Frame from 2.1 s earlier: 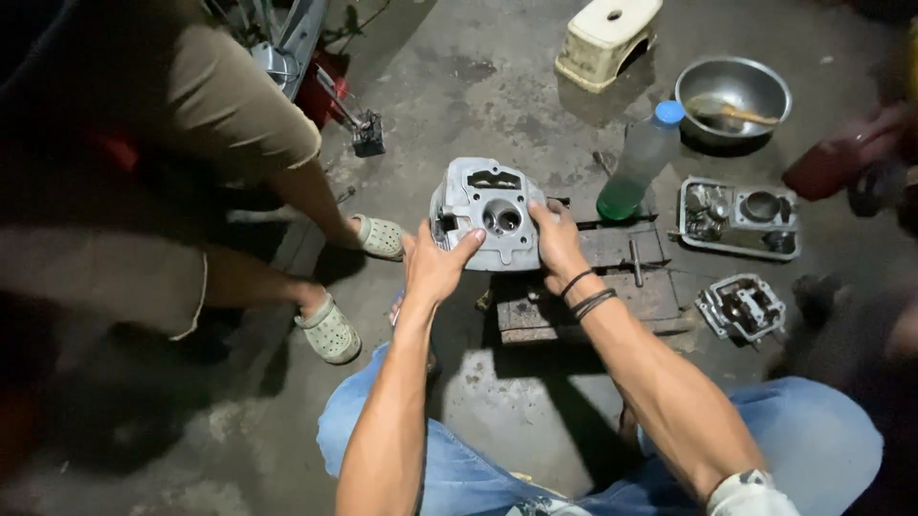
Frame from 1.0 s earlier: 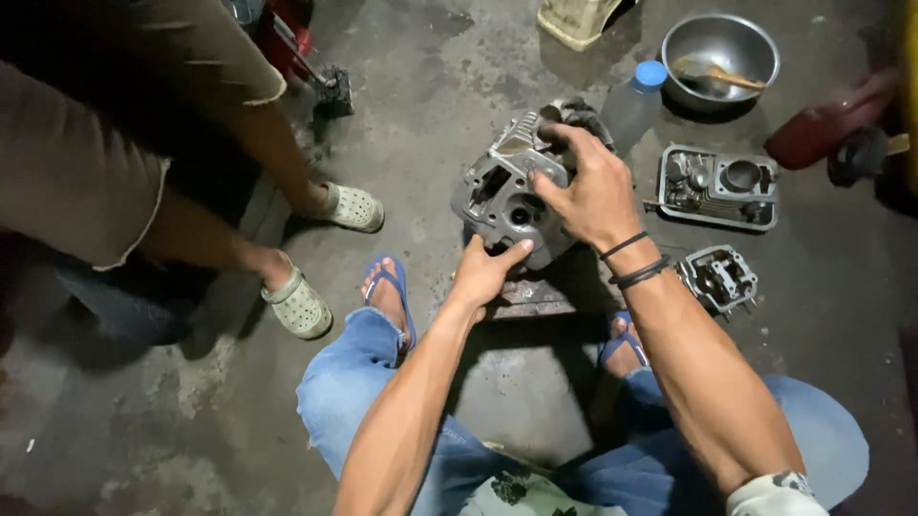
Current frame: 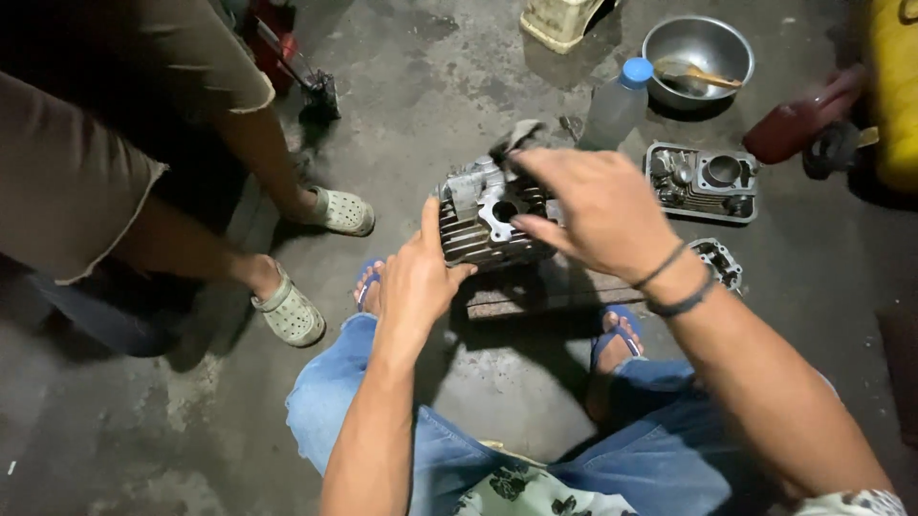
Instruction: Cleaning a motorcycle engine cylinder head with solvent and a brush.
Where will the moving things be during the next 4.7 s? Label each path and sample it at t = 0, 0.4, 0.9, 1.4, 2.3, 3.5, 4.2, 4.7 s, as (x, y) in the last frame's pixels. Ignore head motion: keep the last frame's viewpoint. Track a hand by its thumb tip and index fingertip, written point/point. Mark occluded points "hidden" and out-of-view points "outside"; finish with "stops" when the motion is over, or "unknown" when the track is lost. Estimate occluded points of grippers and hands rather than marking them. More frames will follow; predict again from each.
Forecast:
finned aluminum cylinder head: (491, 218) (504, 212) (506, 217) (511, 225) stops
dirty gray rag: (519, 142) (651, 172) (656, 233) (638, 240) (664, 255) (504, 263) (532, 236) (537, 243)
left hand: (470, 274)/(429, 202) (497, 264)/(443, 211) (504, 274)/(448, 218) (615, 316)/(568, 222) (609, 292)/(581, 298) (442, 303)/(478, 196) (528, 338)/(491, 195) (508, 309)/(549, 199)
right hand: (521, 222)/(517, 153) (692, 162)/(721, 108) (699, 200)/(708, 171) (710, 200)/(713, 187) (734, 232)/(738, 206) (505, 274)/(501, 258) (544, 229)/(536, 217) (546, 226)/(534, 219)

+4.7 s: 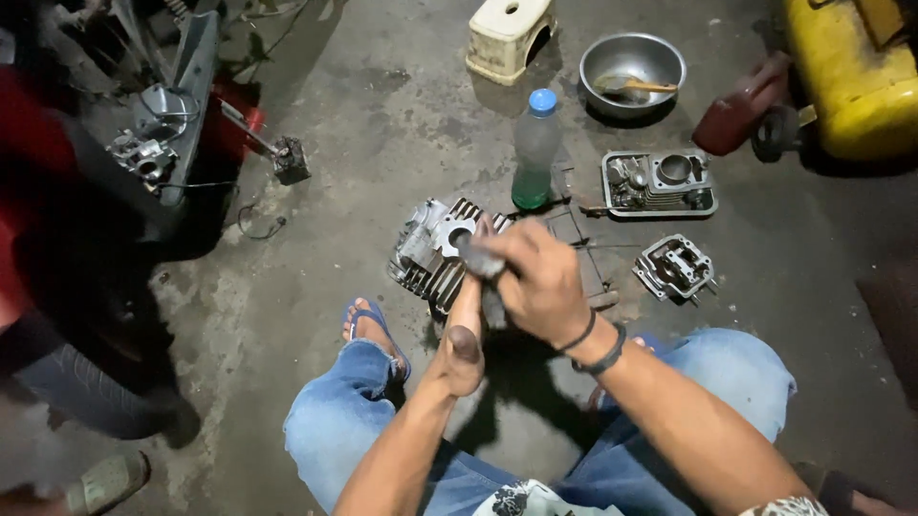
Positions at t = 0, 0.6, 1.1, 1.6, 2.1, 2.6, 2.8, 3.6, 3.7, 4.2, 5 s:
dirty gray rag: (485, 267) (497, 254) (481, 267) (492, 277) (520, 254) (516, 262) (496, 275) (523, 259) (510, 275) (539, 285) (504, 286)
left hand: (453, 330)/(489, 225) (451, 321)/(493, 250) (410, 274)/(473, 208) (475, 263)/(485, 207) (484, 255)/(451, 220) (509, 259)/(452, 247) (497, 250)/(437, 235) (513, 262)/(458, 237) (508, 263)/(481, 231) (460, 253)/(343, 210) (483, 253)/(466, 259)
right hand: (491, 250)/(478, 245) (508, 228)/(501, 223) (494, 266)/(488, 258) (503, 264)/(487, 256) (548, 233)/(543, 225) (517, 239)/(512, 235) (504, 278)/(495, 267) (534, 256)/(525, 250) (508, 284)/(502, 272) (542, 260)/(528, 256) (521, 281)/(518, 260)

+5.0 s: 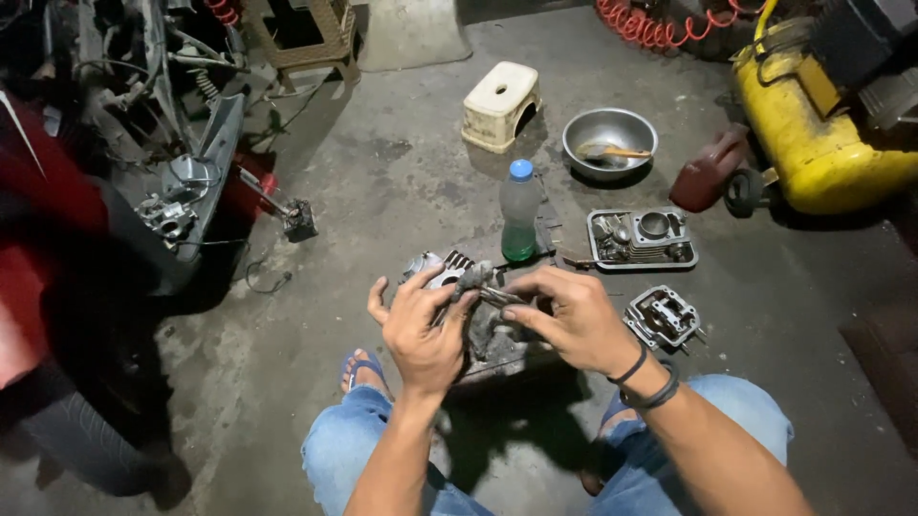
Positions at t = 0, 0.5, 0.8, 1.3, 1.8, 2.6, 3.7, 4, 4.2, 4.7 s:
finned aluminum cylinder head: (452, 287) (452, 287) (452, 287) (452, 287) (452, 287) (452, 287) (452, 287) (444, 292) (435, 284) (422, 271)
dirty gray rag: (491, 307) (550, 262) (516, 288) stops
blue-capped plastic bottle of green solvent: (519, 211) (519, 211) (519, 211) (519, 211) (594, 165) (578, 289) (760, 321) (739, 292) (671, 276) (598, 266)
left hand: (475, 286)/(460, 292) (427, 283)/(397, 250) (439, 300)/(406, 259) (440, 306)/(401, 264) (440, 309)/(404, 269) (529, 329)/(511, 314) (472, 305)/(458, 255) (473, 293)/(457, 253) (445, 270)/(428, 237) (398, 262)/(386, 237)
right hand: (509, 311)/(506, 292) (580, 263)/(582, 252) (584, 248)/(596, 221) (509, 233)/(547, 198) (584, 175)/(618, 145) (591, 337)/(593, 256) (849, 339)/(824, 302) (815, 316)/(808, 286) (784, 331)/(766, 249) (724, 349)/(662, 208)

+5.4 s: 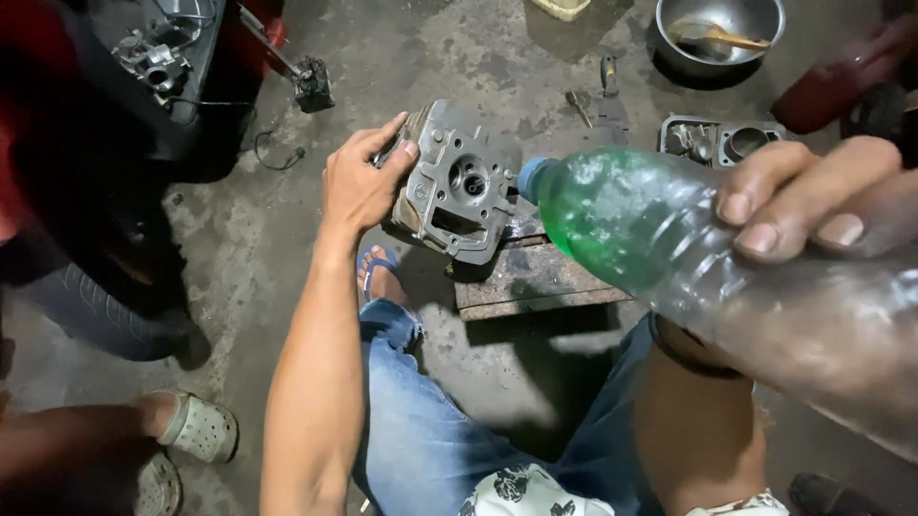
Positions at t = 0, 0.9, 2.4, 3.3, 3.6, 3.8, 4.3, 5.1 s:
blue-capped plastic bottle of green solvent: (724, 272) (725, 287) (723, 270) (718, 267) (722, 267) (723, 270) (725, 271) (724, 299)
left hand: (412, 149)/(402, 118) (415, 149)/(403, 118) (413, 153)/(404, 120) (412, 152)/(403, 121) (413, 153)/(403, 121) (412, 153)/(403, 121) (413, 152)/(404, 121) (434, 175)/(426, 127)
right hand: (841, 251)/(827, 238) (735, 320)/(798, 258) (768, 228)/(750, 250) (785, 234)/(759, 242) (775, 227)/(751, 251) (794, 269)/(748, 241) (779, 251)/(754, 237) (761, 253)/(742, 274)

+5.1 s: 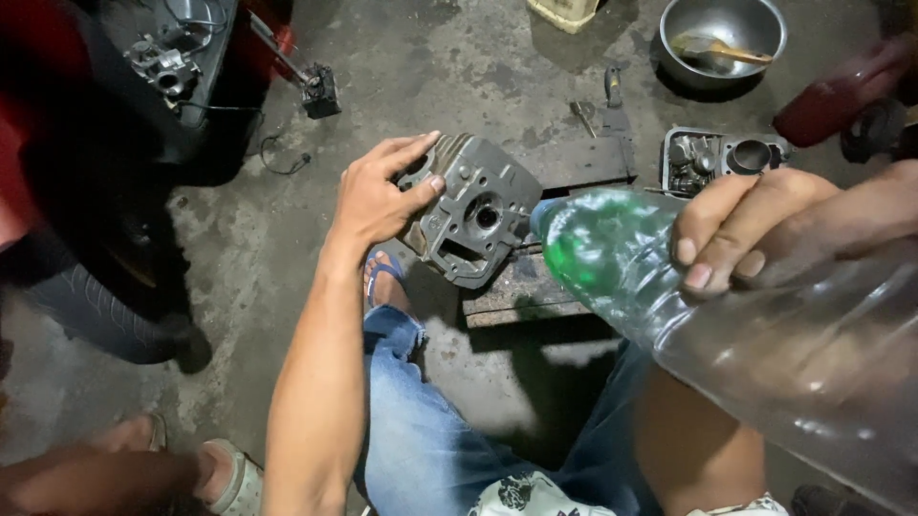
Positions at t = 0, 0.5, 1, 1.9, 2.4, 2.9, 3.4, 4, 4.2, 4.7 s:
finned aluminum cylinder head: (468, 209) (472, 217) (473, 213) (464, 188) (467, 190) (469, 193) (470, 218) (460, 211) (458, 206) (456, 187)
blue-capped plastic bottle of green solvent: (732, 315) (736, 323) (723, 360) (713, 360) (698, 373) (709, 367) (745, 363) (789, 117) (851, 107) (836, 99)
left hand: (441, 185)/(434, 137) (450, 205)/(451, 148) (455, 190)/(451, 140) (441, 146)/(425, 120) (440, 148)/(426, 122) (448, 152)/(432, 123) (448, 196)/(448, 143) (423, 182)/(425, 137) (413, 168)/(420, 131) (423, 133)/(423, 115)
right hand: (769, 270)/(750, 291) (899, 281)/(891, 184) (754, 306)/(734, 336) (807, 386)/(815, 398) (750, 438)/(788, 454) (770, 415)/(786, 386) (826, 369)/(830, 392) outside/(887, 89) outside outside/(840, 59)

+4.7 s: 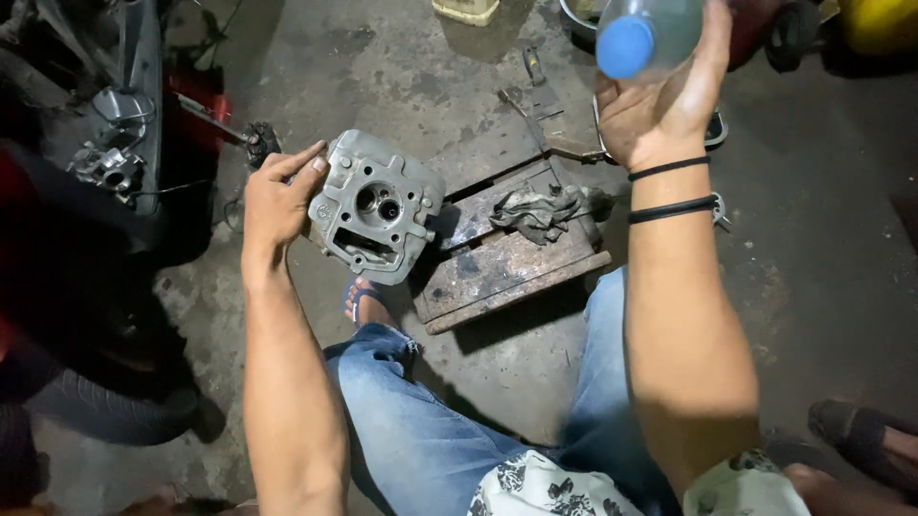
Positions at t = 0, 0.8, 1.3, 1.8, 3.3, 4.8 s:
dirty gray rag: (545, 212) (545, 212) (545, 212) (545, 212) (404, 228) (408, 228)
blue-capped plastic bottle of green solvent: (653, 32) (521, 130) (521, 119) stops
left hand: (321, 167)/(320, 151) (309, 154)/(318, 151) (329, 154)/(329, 146) (343, 148)/(343, 143) (344, 135)/(348, 137) (338, 130)/(344, 136)
right hand: (711, 7)/outside (539, 95)/(530, 121) (530, 87)/(527, 127) (588, 32)/(594, 37) (409, 251)/(393, 234) (418, 243)/(406, 215)

